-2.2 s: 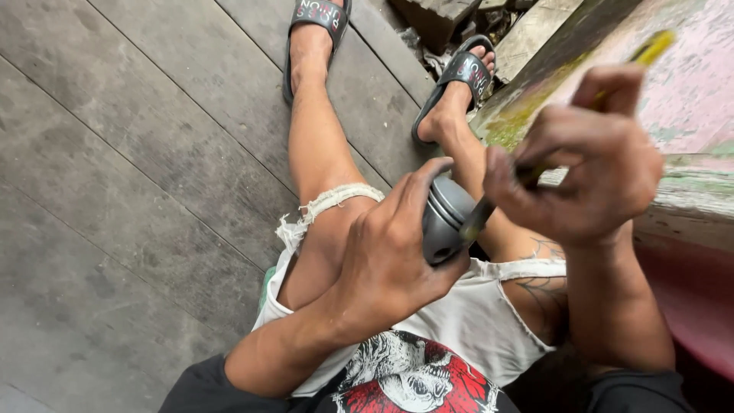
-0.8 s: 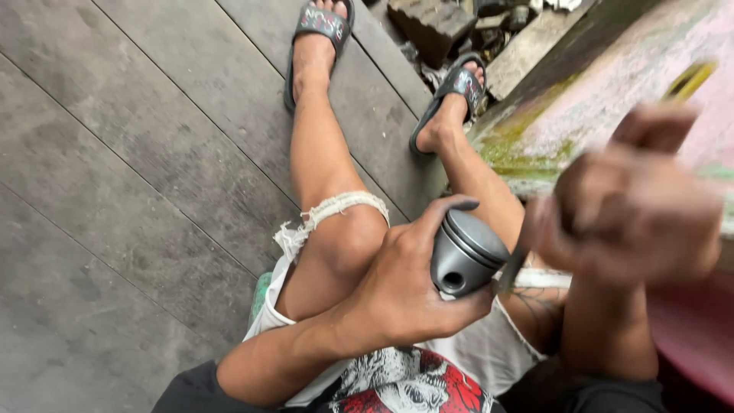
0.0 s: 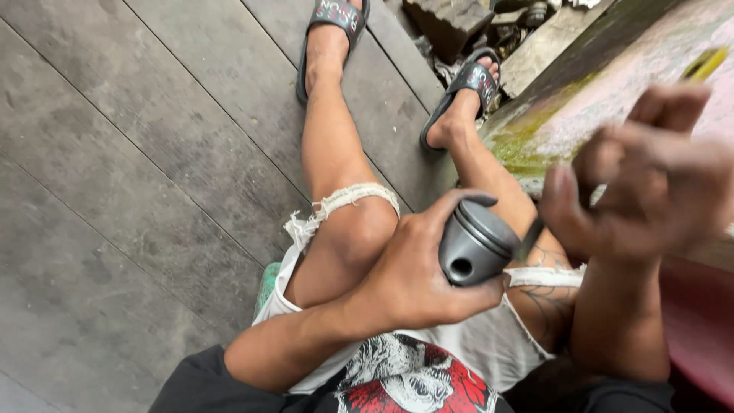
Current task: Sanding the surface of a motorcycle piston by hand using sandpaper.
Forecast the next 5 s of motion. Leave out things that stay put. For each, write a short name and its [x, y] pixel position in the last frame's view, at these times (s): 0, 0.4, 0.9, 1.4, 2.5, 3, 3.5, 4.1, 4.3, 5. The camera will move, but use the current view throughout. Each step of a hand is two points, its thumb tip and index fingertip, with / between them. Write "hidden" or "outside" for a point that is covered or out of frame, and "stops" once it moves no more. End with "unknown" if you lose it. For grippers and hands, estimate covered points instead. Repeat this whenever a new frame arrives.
gray metal piston: [476, 242] [473, 239] [479, 248] [478, 251] [475, 252] [467, 238] [478, 227] [627, 307] [729, 337] [671, 345]
yellow stick tipped with sandpaper: [617, 157] [581, 173] [585, 184] [591, 189] [595, 135] [578, 158] [621, 239] outside outside outside
left hand: [498, 283]/[490, 203] [498, 283]/[489, 206] [496, 289]/[490, 210] [497, 293]/[494, 213] [495, 291]/[498, 210] [496, 283]/[499, 202] [501, 266]/[514, 194] [637, 364]/[671, 285] [723, 389]/outside [713, 379]/[692, 328]
right hand: [555, 176]/[591, 211] [546, 169]/[575, 191] [540, 186]/[576, 201] [544, 191]/[588, 216] [536, 152]/[575, 141] [511, 169]/[540, 177] [513, 237]/[569, 195] [676, 408]/[717, 368] outside [699, 363]/[711, 332]

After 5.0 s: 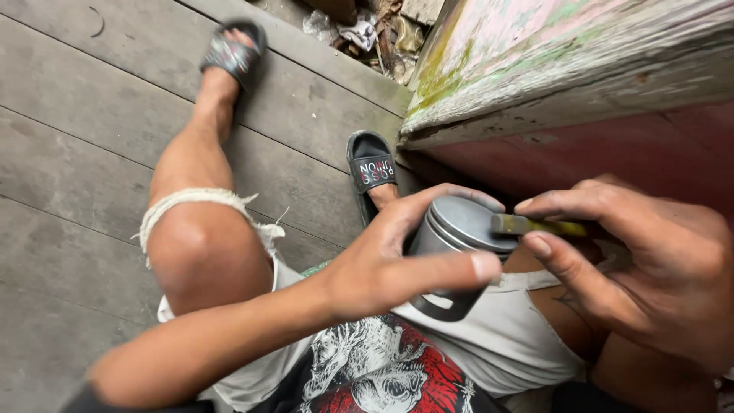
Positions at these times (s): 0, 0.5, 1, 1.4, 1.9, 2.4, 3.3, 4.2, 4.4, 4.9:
gray metal piston: [459, 252] [534, 226] [467, 222] [452, 237] [435, 227] [423, 242] [422, 247] stops
yellow stick tipped with sandpaper: [579, 229] [628, 199] [586, 235] [566, 244] [551, 229] [533, 227] [522, 247] [527, 253] [535, 232] [538, 230]
left hand: [482, 276]/[498, 219] [577, 288]/[537, 197] [505, 261]/[492, 178] [484, 274]/[472, 193] [455, 263]/[445, 183] [431, 270]/[419, 187] [437, 270]/[427, 190] [440, 277]/[426, 192] [434, 278]/[426, 196] [446, 282]/[429, 203]
right hand: [538, 249]/[532, 212] [602, 234]/[613, 195] [530, 258]/[533, 217] [518, 264]/[527, 232] [498, 259]/[508, 229] [494, 271]/[480, 243] [479, 274]/[472, 246] [488, 284]/[469, 261] [490, 277]/[474, 250] [505, 285]/[474, 247]

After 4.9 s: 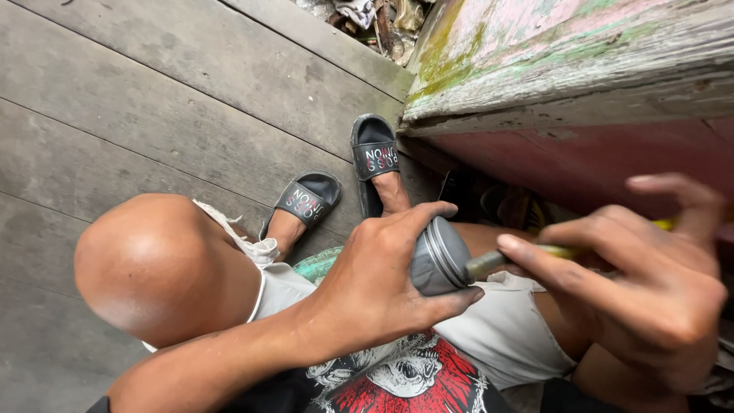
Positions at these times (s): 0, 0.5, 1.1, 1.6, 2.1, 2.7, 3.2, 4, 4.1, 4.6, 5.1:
gray metal piston: [439, 257] [442, 256] [438, 256] [431, 283] [422, 286] [426, 301] [419, 296] stops
yellow stick tipped with sandpaper: [571, 248] [581, 240] [576, 244] [563, 238] [563, 231] [561, 238] [556, 238] [547, 246] [524, 262] [522, 270] [527, 267]
left hand: [465, 295]/[448, 209] [464, 298]/[448, 211] [469, 299]/[458, 219] [440, 226]/[459, 231] [430, 221]/[454, 250] [443, 250]/[462, 282] [434, 251]/[452, 273] [440, 251]/[445, 272] [440, 252]/[446, 271] [441, 251]/[441, 273] [439, 251]/[439, 276]
right hand: [532, 304]/[498, 262] [534, 266]/[511, 249] [520, 284]/[515, 251] [512, 275]/[503, 245] [479, 291]/[495, 259] [468, 311]/[490, 278] [462, 308]/[485, 281] [448, 310]/[479, 285] [448, 310]/[488, 291] [441, 325]/[472, 297] [446, 318]/[475, 290]

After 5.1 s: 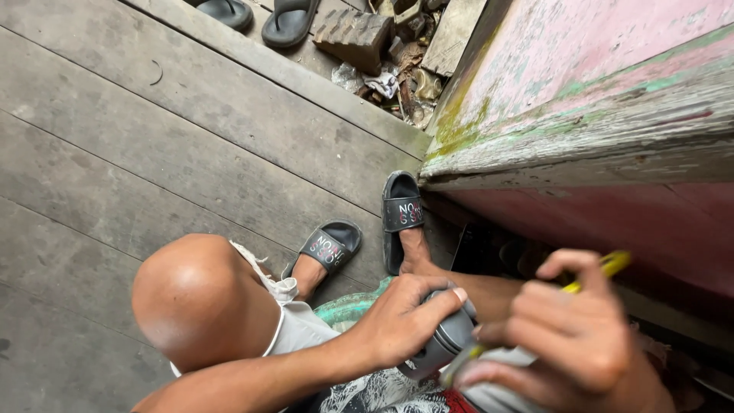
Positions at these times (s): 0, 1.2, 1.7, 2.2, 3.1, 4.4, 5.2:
yellow stick tipped with sandpaper: [536, 314] [535, 296] [532, 301] [524, 312] [558, 285] [547, 289] [540, 298]
right hand: [462, 359]/[488, 333] [463, 348]/[489, 322] [465, 351]/[486, 323] [461, 363]/[479, 330] [472, 341]/[490, 299] [474, 337]/[489, 295] [474, 351]/[490, 308]

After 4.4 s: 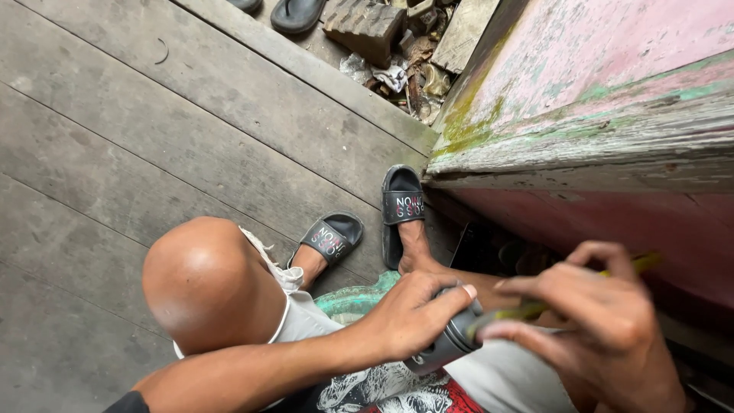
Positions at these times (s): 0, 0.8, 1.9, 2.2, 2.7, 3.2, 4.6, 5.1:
right hand: [484, 338]/[502, 297] [484, 352]/[502, 310] [482, 351]/[505, 311] [479, 361]/[497, 317] [484, 343]/[505, 307] [487, 346]/[503, 302] [485, 349]/[506, 322] [483, 353]/[506, 317]

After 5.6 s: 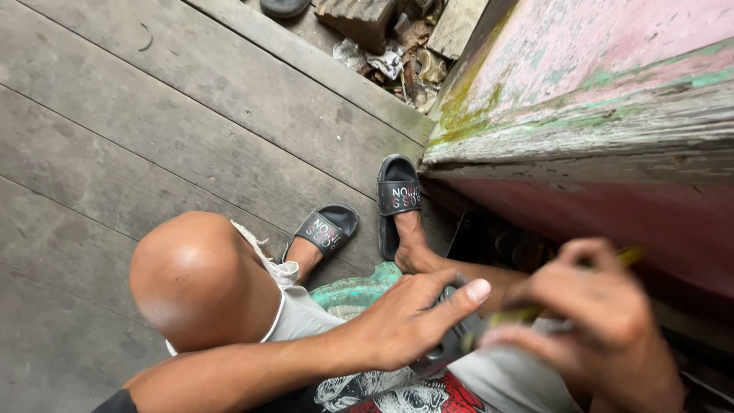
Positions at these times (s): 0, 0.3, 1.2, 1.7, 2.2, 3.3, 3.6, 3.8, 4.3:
gray metal piston: [450, 337] [458, 338] [447, 319] [450, 311] [450, 306] [450, 308] [450, 310] [448, 307] [449, 303]
yellow stick tipped with sandpaper: [555, 298] [571, 279] [568, 283] [576, 275] [563, 280] [561, 297] [537, 310] [567, 284] [577, 277]
left hand: [476, 293]/[466, 319] [473, 407]/[473, 315] [470, 340]/[455, 276] [468, 331]/[463, 254] [459, 330]/[462, 248] [469, 336]/[464, 252] [476, 336]/[463, 252] [465, 334]/[463, 252] [468, 337]/[464, 251]
right hand: [489, 340]/[514, 309] [498, 330]/[521, 300] [484, 338]/[506, 307] [490, 316]/[512, 291] [487, 317]/[513, 290] [474, 344]/[502, 309] [467, 347]/[495, 314] [477, 332]/[503, 305] [486, 320]/[512, 291]

